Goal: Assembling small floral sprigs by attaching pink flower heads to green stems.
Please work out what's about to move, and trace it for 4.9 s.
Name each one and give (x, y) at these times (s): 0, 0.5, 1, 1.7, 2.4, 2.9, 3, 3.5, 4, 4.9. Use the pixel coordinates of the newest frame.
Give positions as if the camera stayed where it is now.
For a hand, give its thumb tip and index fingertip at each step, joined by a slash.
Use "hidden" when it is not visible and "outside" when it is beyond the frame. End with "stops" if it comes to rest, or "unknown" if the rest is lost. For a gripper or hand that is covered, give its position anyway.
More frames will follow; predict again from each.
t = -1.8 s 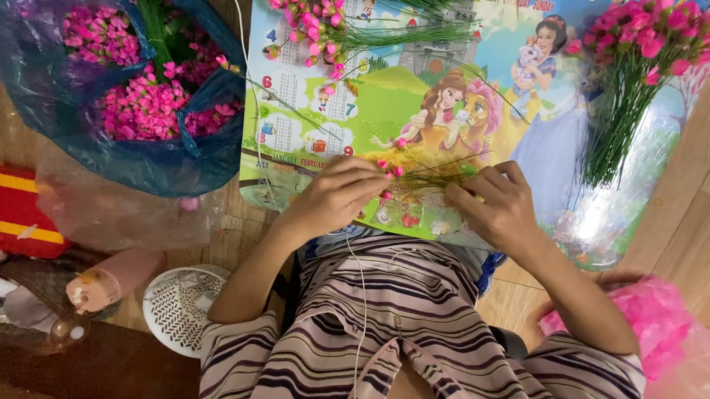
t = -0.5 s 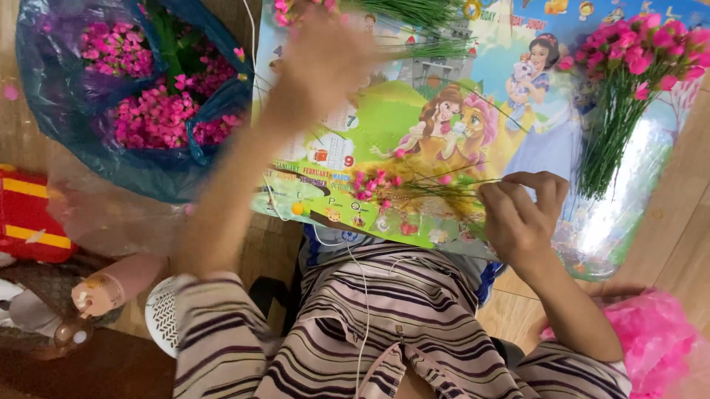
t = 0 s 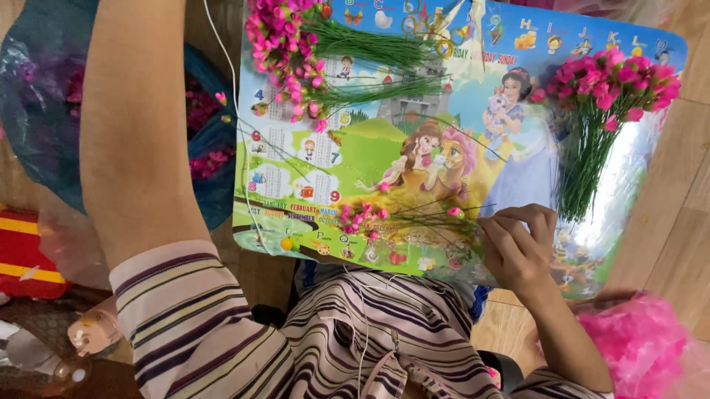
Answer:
pink flower bud on green stem: (480, 217) (469, 214) (452, 219) (438, 219) (418, 219) (419, 220) (418, 220) (415, 223) (418, 230) (420, 231)
left hand: (354, 28)/(362, 18) (353, 18)/(346, 12) (439, 245)/(445, 217) (418, 233)/(428, 220) (410, 220)/(398, 237) (410, 222)/(418, 224) (409, 223)/(413, 231) (405, 223)/(398, 236) (412, 224)/(397, 245) (412, 222)/(402, 237)
right hand: (481, 220)/(475, 220) (470, 217)/(465, 216) (449, 217)/(447, 220) (442, 227)/(438, 222) (434, 215)/(419, 217) (426, 216)/(420, 225) (424, 217)/(418, 226) (420, 218)/(415, 227) (424, 223)/(418, 234) (422, 223)/(420, 231)

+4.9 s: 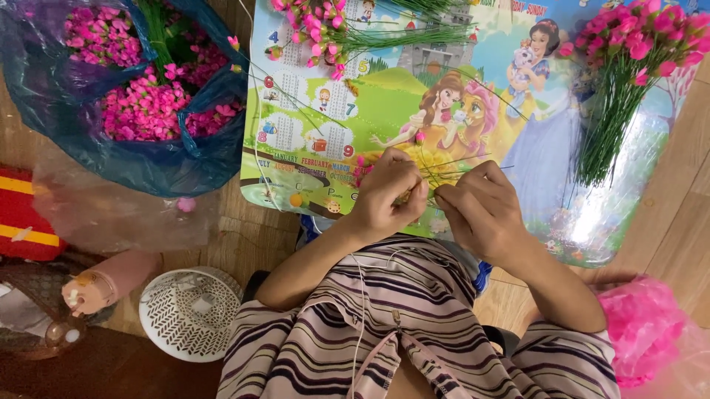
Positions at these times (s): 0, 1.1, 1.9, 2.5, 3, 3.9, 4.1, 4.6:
pink flower bud on green stem: (434, 194) (433, 205) (441, 201) (438, 204) (435, 206) (437, 215) stops
left hand: (427, 183)/(414, 200) (427, 207)/(415, 218) (423, 208)/(433, 197) (421, 215)/(432, 214) (424, 215)/(435, 209) (414, 214)/(433, 208) (414, 218)/(432, 213) (411, 220)/(429, 216)
right hand: (436, 186)/(434, 194) (431, 200)/(428, 207) (443, 190)/(444, 198) (440, 197)/(440, 203) (437, 198)/(434, 205) (440, 204)/(436, 210) (441, 206)/(438, 214) (444, 209)/(441, 216)

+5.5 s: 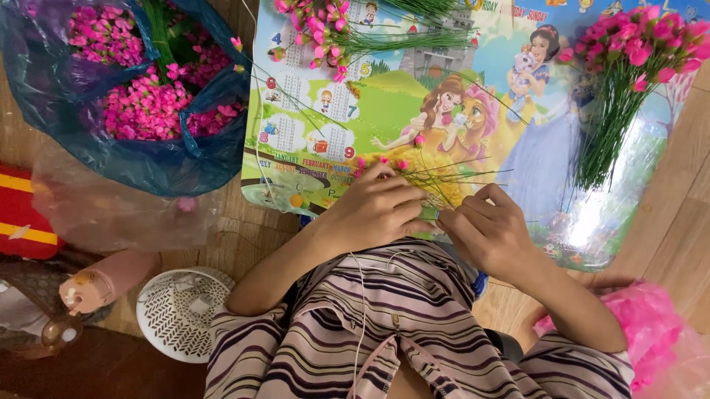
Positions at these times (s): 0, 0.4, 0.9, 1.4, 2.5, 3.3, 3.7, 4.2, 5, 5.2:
small bunch of pink flower sprigs: (407, 173) (407, 173) (407, 173) (407, 173) (407, 173) (411, 178) (418, 181) (427, 185) (421, 189) (418, 189)
pink flower bud on green stem: (437, 225) (433, 221) (431, 220) (433, 223) (421, 208) hidden hidden hidden hidden hidden
left hand: (435, 232)/(414, 216) (423, 215)/(414, 212) (417, 213)/(406, 207) (414, 218)/(395, 211) (379, 205)/(372, 170) (355, 195)/(358, 159) (388, 194)/(388, 157) (395, 206)/(398, 168) (407, 196)/(407, 176) (407, 196)/(405, 178)
right hand: (445, 212)/(437, 214) (444, 217)/(433, 215) (452, 210)/(437, 214) (461, 218)/(450, 218) (501, 208)/(486, 211) (437, 200)/(449, 178) (438, 183)/(431, 181) (421, 185)/(419, 189) (410, 196)/(412, 192) (410, 199)/(412, 192)

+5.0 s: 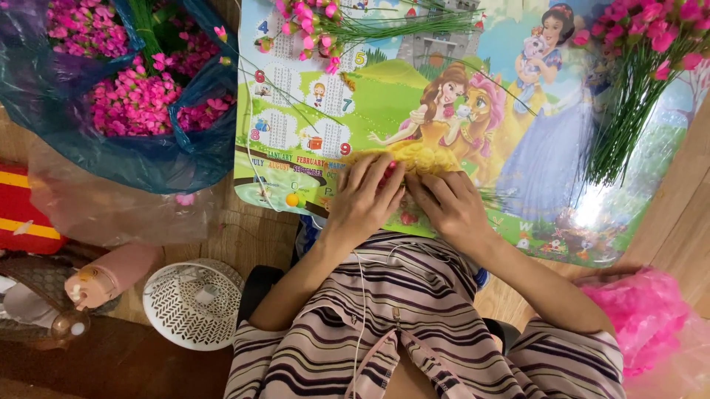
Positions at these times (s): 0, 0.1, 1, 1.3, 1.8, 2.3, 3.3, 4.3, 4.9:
pink flower bud on green stem: hidden hidden hidden (209, 88) (442, 196) (429, 197) (441, 196) (438, 199) (440, 202)
right hand: (409, 186)/(411, 182) (409, 189)/(411, 182) (414, 185)/(408, 170) (438, 184)/(435, 178) (444, 177)/(439, 176) (444, 192)/(436, 200) (461, 182)/(444, 185) (453, 191)/(443, 198) (453, 195)/(450, 202)

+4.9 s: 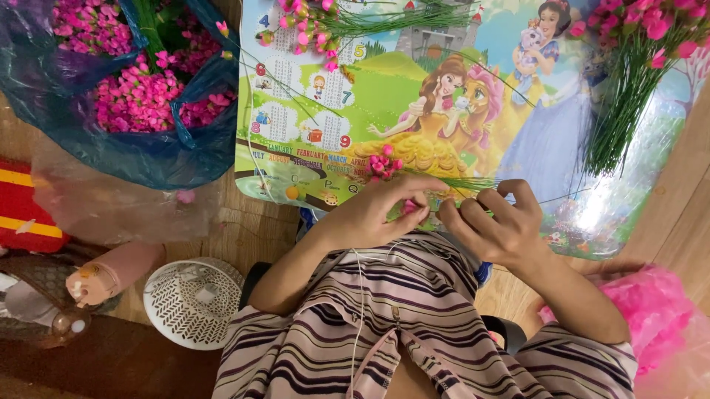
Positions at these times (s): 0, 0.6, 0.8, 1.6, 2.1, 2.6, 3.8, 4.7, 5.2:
pink flower bud on green stem: (442, 203) (447, 198) (446, 198) (450, 182) (427, 187) hidden hidden hidden hidden
pink flower bud on green stem: hidden hidden hidden hidden hidden hidden (454, 206) (440, 199) (441, 203)
left hand: (420, 213)/(446, 180) (412, 193)/(450, 182) (411, 190)/(451, 183) (388, 171)/(409, 148) (403, 192)/(421, 150) (363, 165)/(365, 150) (451, 210)/(461, 194) (434, 197)/(424, 198) (436, 195)/(426, 216)
right hand: (454, 196)/(451, 203) (454, 197)/(446, 195) (457, 200)/(446, 195) (494, 180)/(463, 185) (474, 186)/(452, 188) (452, 172)/(447, 177) (466, 174)/(466, 177) (447, 200)/(436, 216) (447, 206)/(440, 228)

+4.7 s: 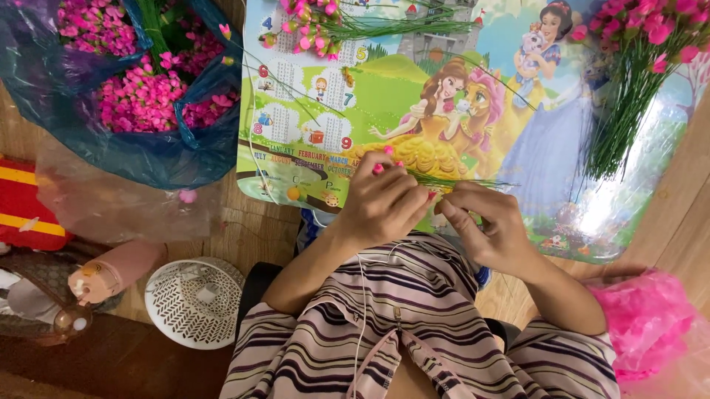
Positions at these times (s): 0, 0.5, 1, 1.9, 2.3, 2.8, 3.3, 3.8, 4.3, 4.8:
pink flower bud on green stem: (439, 198) (440, 202) (438, 193) (482, 78) (483, 81) (491, 74) (491, 74) (491, 74) (490, 69) (483, 75)
left hand: (434, 196)/(424, 197) (435, 194)/(426, 216) (432, 193)/(423, 203) (491, 67)/(467, 77) (489, 80)/(476, 83) (489, 80)/(466, 91) (490, 76)/(468, 89) (488, 77)/(471, 98) (487, 73)/(475, 73) (480, 84)/(484, 77)
right hand: (446, 198)/(436, 215) (446, 205)/(440, 227) (444, 193)/(438, 204) (485, 78)/(484, 85) (484, 86)/(484, 92) (498, 81)/(478, 96) (504, 80)/(478, 98) (505, 90)/(476, 109) (494, 96)/(486, 88) (487, 94)/(483, 87)

